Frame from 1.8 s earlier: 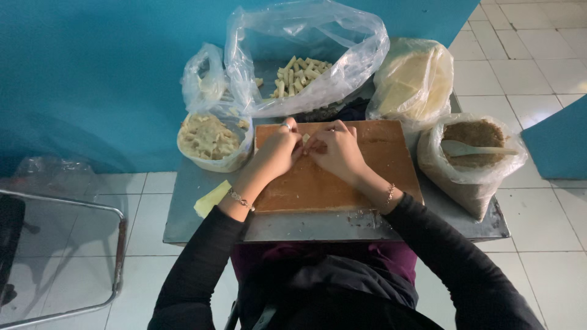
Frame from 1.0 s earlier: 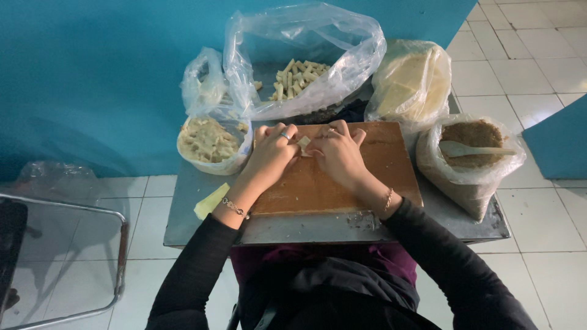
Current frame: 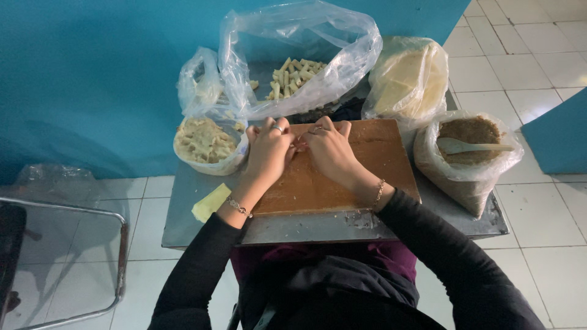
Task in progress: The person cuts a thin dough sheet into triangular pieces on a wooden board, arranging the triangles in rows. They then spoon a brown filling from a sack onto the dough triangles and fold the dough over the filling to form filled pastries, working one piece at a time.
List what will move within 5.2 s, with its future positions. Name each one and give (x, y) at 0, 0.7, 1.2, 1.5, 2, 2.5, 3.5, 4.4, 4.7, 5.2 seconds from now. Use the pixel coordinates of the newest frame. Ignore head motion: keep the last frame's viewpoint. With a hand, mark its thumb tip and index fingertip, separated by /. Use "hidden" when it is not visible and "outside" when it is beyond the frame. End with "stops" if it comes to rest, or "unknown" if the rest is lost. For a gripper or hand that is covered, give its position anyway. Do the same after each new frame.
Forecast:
small rolled pastry: (299, 143) (299, 139) (299, 136) (300, 135) (301, 128) (303, 129) hidden hidden hidden hidden
dark blue cloth: (349, 110) (349, 110) (349, 110) (349, 110) (349, 110) (349, 110) (349, 110) (390, 145) (381, 155) (379, 148)
left hand: (294, 148)/(292, 145) (297, 147)/(291, 143) (299, 141)/(299, 135) (295, 140)/(296, 134) (294, 134)/(296, 127) (299, 153)/(304, 146) (308, 191)/(292, 165) stops
right hand: (310, 147)/(302, 144) (309, 147)/(305, 144) (311, 148)/(303, 135) (312, 147)/(307, 133) (312, 139)/(306, 125) (309, 133)/(300, 124) (351, 107)/(356, 106) (407, 129)/(416, 123) (386, 169)/(384, 164) (390, 158)/(385, 149)

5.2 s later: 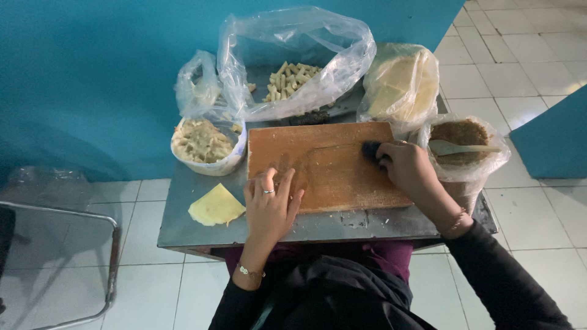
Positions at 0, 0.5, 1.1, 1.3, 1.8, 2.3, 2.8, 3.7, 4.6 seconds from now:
dark blue cloth: (372, 151) (381, 143) (418, 187) (417, 182) (422, 156) (367, 88) (352, 112) stops
wooden board: (327, 167) (327, 167) (334, 177) (334, 177) (328, 166) stops
small bunch of dough triangles: hidden hidden hidden hidden hidden hidden (227, 202) (223, 199) (314, 213)
left hand: (302, 191)/(289, 170) (302, 189)/(290, 169) (315, 215)/(295, 169) (314, 224)/(294, 164) (318, 214)/(276, 163) (315, 214)/(281, 162) (229, 193)/(220, 183) (220, 207)/(211, 200) (315, 214)/(310, 189)
right hand: (383, 161)/(379, 152) (393, 147)/(385, 142) (420, 176)/(422, 183) (424, 189)/(410, 176) (426, 165)/(424, 146) (380, 100)/(375, 94) (391, 153)/(386, 140) (380, 190)/(379, 167) (324, 215)/(323, 210)

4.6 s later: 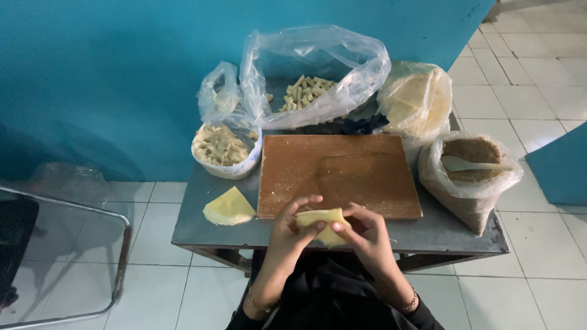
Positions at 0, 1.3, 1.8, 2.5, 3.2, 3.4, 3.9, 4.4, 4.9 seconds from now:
thin dough triangle: hidden hidden hidden (354, 204) (392, 184) (390, 189) (388, 192) (394, 194) (394, 194)
small bunch of dough triangles: (323, 223) (324, 209) (328, 210) (317, 210) (299, 200) (296, 198) (304, 199) (327, 208) (327, 208)
left hand: (324, 224)/(320, 199) (326, 229)/(325, 217) (336, 233)/(332, 225) (297, 216)/(310, 217) (279, 205)/(289, 203) (277, 204)/(287, 201) (288, 213)/(292, 205) (330, 229)/(327, 224) (327, 227)/(329, 218)
right hand: (332, 225)/(332, 221) (331, 235)/(339, 214) (340, 228)/(336, 220) (377, 201)/(370, 201) (390, 198)/(392, 195) (392, 205)/(391, 200) (388, 208)/(388, 202) (329, 230)/(336, 210) (347, 221)/(345, 215)

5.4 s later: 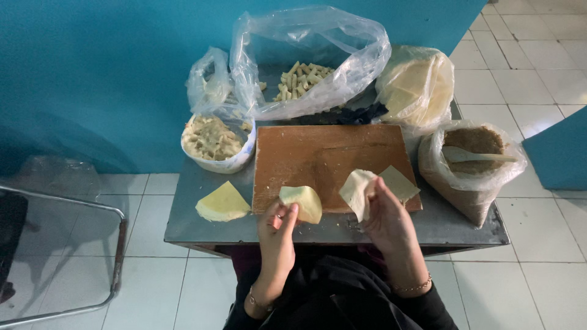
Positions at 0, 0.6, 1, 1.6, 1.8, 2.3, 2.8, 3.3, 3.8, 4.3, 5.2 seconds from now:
thin dough triangle: (358, 192) (343, 180) stops
thin dough triangle: hidden hidden hidden hidden hidden hidden hidden (308, 194) (305, 193) (299, 181) (291, 186)
small bunch of dough triangles: (302, 202) (298, 201) (300, 202) (312, 190) (325, 195) (320, 205) (325, 210) (392, 182) (401, 185) (400, 189) (396, 191)
left hand: (294, 206)/(298, 198) (290, 205)/(295, 200) (291, 205)/(297, 202) (300, 208)/(313, 200) (323, 224)/(329, 215) (318, 216)/(315, 209) (321, 224)/(318, 219) (306, 198)/(305, 201) (286, 189)/(281, 191) (286, 173)/(280, 178) (275, 188)/(268, 195)
right hand: (384, 181)/(366, 181) (351, 195)/(345, 190) (342, 199)/(335, 195) (331, 211)/(336, 196) (328, 212)/(338, 201) (330, 219)/(332, 209) (337, 216)/(336, 210) (414, 183)/(409, 182) (425, 183)/(421, 182) (424, 182)/(420, 182) (420, 185)/(416, 182)

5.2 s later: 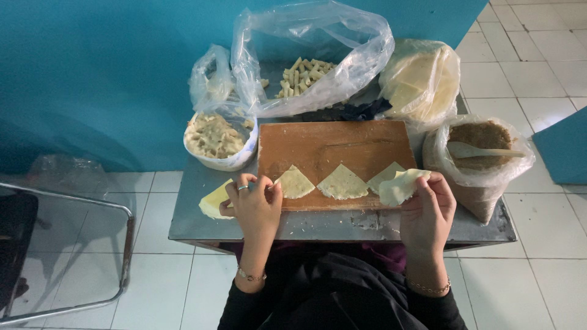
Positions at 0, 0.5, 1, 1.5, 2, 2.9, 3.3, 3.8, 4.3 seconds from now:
small bunch of dough triangles: (401, 187) (386, 189) (338, 201) (332, 199) (327, 199) (331, 197) (340, 213) (339, 212) (329, 212)
left hand: (279, 185)/(271, 192) (279, 187)/(269, 180) (327, 205)/(339, 201) (312, 203)/(329, 203) (321, 212)/(324, 192) (324, 215)/(326, 186) (328, 220)/(330, 198) (336, 222)/(332, 222) (330, 223)/(332, 223)
right hand: (425, 181)/(421, 178) (405, 185)/(399, 183) (351, 201)/(343, 192) (337, 216)/(342, 201) (340, 226)/(340, 204) (347, 215)/(344, 207) (356, 207)/(348, 205) (346, 213)/(346, 205) (338, 217)/(339, 201)

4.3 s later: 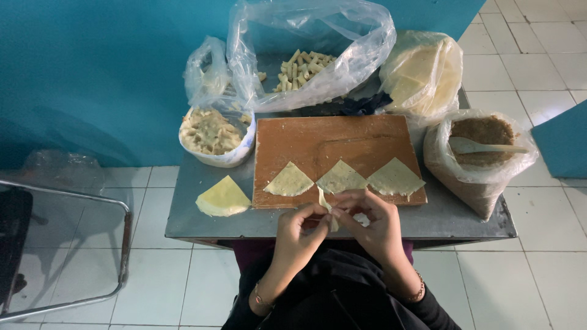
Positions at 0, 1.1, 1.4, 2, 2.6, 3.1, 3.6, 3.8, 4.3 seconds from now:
thin dough triangle: hidden hidden hidden (352, 209) (337, 208) (336, 222) (366, 156) (382, 106) (366, 143)
small bunch of dough triangles: (327, 208) (337, 218) (337, 220) (323, 224) (318, 234) (318, 232) (319, 230) (323, 225) (332, 206)
left hand: (328, 219)/(330, 219) (326, 207)/(324, 199) (333, 213)/(332, 198) (326, 210)/(328, 198) (323, 211)/(330, 204) (336, 226)/(333, 224) (325, 205)/(329, 196) (322, 203)/(325, 192) (326, 205)/(319, 183)
right hand: (337, 213)/(338, 197) (351, 209)/(348, 197) (352, 213)/(349, 202) (373, 214)/(375, 205) (358, 208)/(358, 202) (346, 219)/(336, 210) (380, 152)/(382, 147) (381, 121)/(383, 119) (373, 153)/(372, 150)

